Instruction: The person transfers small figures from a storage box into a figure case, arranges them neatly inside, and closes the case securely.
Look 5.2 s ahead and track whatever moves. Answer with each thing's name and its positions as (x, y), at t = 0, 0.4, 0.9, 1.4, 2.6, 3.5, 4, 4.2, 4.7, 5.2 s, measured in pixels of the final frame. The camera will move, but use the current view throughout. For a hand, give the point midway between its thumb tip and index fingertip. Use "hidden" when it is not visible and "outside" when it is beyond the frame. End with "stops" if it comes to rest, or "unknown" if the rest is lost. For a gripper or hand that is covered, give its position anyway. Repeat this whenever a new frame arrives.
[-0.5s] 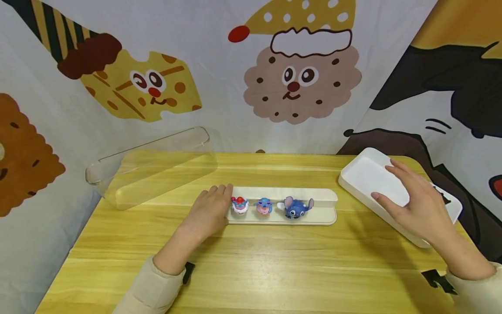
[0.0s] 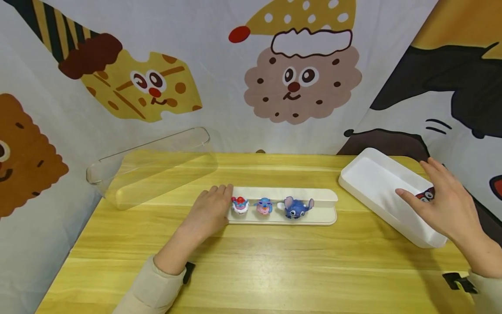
black and red toy figure: (429, 197) (429, 197) (430, 193) (429, 193) (430, 188) (419, 186) (411, 185) (405, 185) (391, 186) (377, 191)
right hand: (415, 176) (431, 180) (432, 189) (438, 193) (437, 186) (428, 184) (419, 183) (413, 183) (398, 187) (381, 189)

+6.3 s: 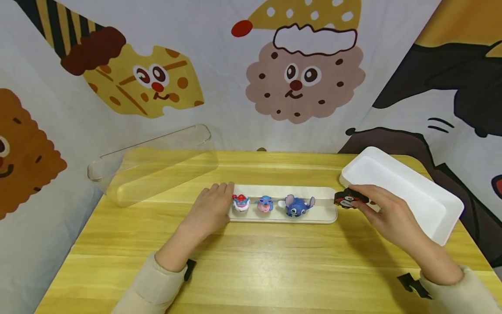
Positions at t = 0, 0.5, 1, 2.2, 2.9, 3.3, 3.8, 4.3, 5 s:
black and red toy figure: (350, 198) (336, 204) (329, 206) stops
left hand: (230, 202) (231, 202) (231, 203) (231, 202) (232, 202) (231, 202) (232, 202) (231, 202) (212, 168)
right hand: (354, 196) (338, 202) (333, 206) (333, 204) (348, 204) (343, 212) (338, 217) (336, 218) (337, 221)

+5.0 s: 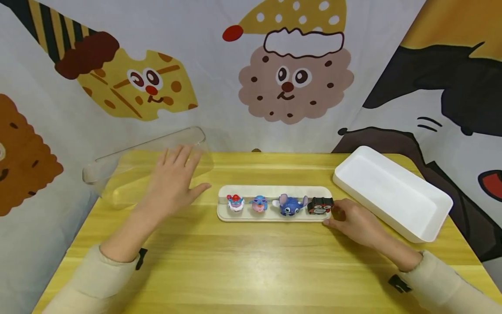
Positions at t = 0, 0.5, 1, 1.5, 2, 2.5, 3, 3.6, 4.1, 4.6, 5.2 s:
clear plastic case cover: (149, 167) (149, 167) (149, 167) (149, 167) (152, 165) (152, 162) (154, 158) (167, 152) (181, 147) (205, 139) (233, 139)
left hand: (206, 169) (167, 149) (147, 149) (143, 161) (142, 164) (141, 163) (140, 160) (154, 157) (167, 151) (183, 141) (206, 141)

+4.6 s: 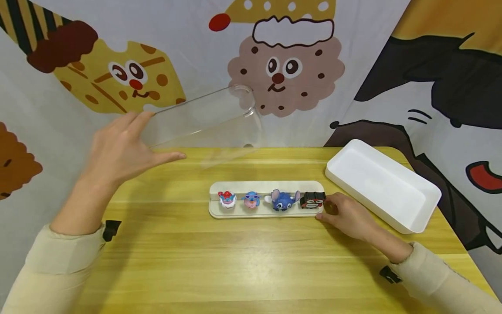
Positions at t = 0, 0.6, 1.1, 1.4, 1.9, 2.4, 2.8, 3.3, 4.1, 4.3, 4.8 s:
clear plastic case cover: (192, 133) (222, 132) (246, 146) (254, 151) (265, 156) (272, 164) (274, 168) (272, 172) (273, 178) stops
left hand: (169, 136) (194, 136) (219, 143) (231, 149) (246, 153) (255, 158) (260, 160) (260, 164) (262, 170) stops

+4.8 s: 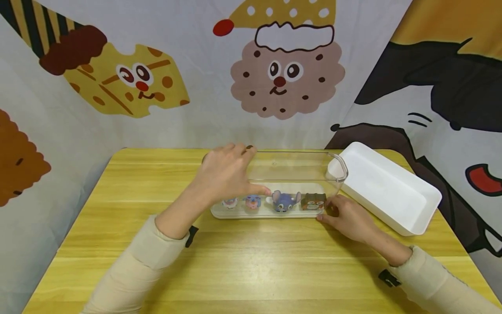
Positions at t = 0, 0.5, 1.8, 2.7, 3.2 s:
left hand: (264, 172) (265, 177) (264, 183) stops

